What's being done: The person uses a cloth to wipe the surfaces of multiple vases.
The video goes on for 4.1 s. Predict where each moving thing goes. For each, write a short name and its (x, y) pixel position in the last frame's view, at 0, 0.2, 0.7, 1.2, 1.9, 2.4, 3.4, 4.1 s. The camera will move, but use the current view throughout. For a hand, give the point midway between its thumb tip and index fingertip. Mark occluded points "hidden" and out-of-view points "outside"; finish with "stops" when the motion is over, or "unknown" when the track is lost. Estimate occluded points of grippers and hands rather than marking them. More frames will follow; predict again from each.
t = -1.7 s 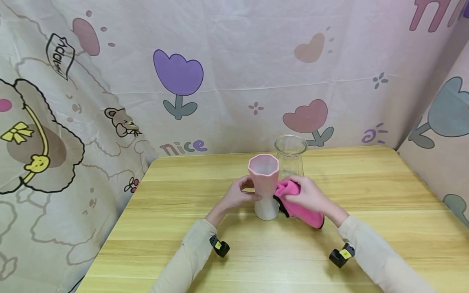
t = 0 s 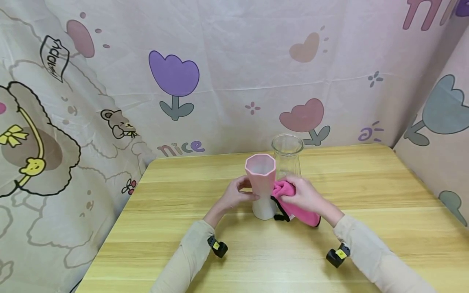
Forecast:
pink cloth with black trim: (294, 204) (296, 208) (302, 212) (297, 207) (290, 187) (298, 189) (303, 193) (300, 194)
right hand: (275, 193) (276, 197) (277, 210) (276, 196) (277, 172) (288, 174) stops

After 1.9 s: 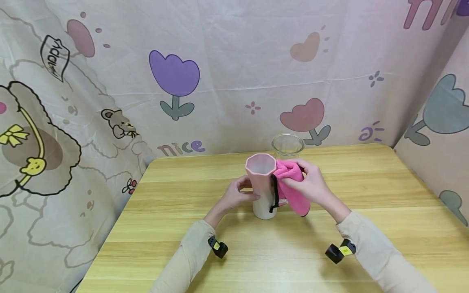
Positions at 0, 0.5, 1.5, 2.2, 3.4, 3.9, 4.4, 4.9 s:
pink cloth with black trim: (291, 187) (299, 189) (303, 193) (301, 194) (297, 212) (298, 213) (294, 199) (292, 190)
right hand: (278, 172) (288, 173) (291, 176) (288, 177) (276, 203) (277, 204) (276, 183) (279, 173)

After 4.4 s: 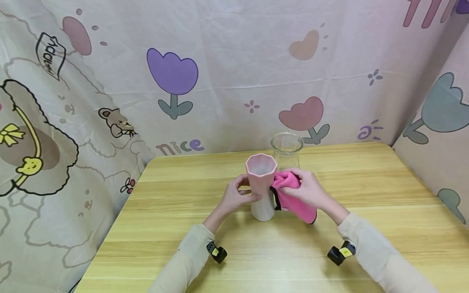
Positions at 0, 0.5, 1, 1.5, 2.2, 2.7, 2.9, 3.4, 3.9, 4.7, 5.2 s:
pink cloth with black trim: (293, 198) (291, 189) (292, 204) (297, 214) (295, 207) (290, 191) (294, 188) (296, 192) (296, 196) (293, 183) (286, 190)
right hand: (275, 182) (278, 172) (273, 191) (275, 205) (274, 193) (278, 174) (281, 173) (284, 179) (284, 180) (281, 168) (270, 178)

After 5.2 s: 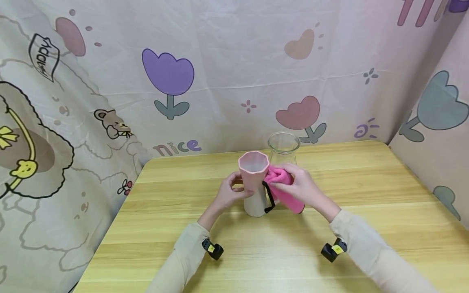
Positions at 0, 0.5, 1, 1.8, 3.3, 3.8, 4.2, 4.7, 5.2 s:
pink cloth with black trim: (283, 190) (285, 206) (290, 209) (284, 181) (289, 215) (283, 204) (283, 195) (305, 199) (328, 203)
left hand: (246, 185) (246, 185) (246, 185) (246, 185) (246, 184) (246, 185) (246, 185) (240, 183) (218, 181)
right hand: (267, 178) (264, 195) (266, 201) (273, 164) (266, 205) (264, 186) (271, 177) (294, 177) (315, 178)

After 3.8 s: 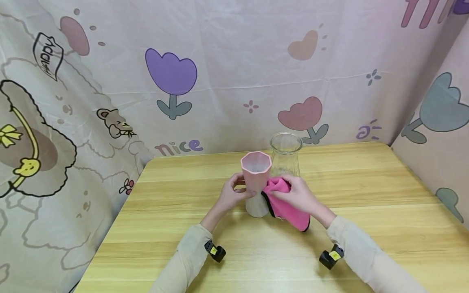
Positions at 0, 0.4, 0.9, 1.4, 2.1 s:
pink cloth with black trim: (286, 204) (286, 196) (307, 200) (331, 204) (358, 209)
left hand: (248, 185) (248, 185) (242, 183) (220, 181) (211, 187)
right hand: (266, 187) (273, 177) (296, 178) (318, 178) (341, 182)

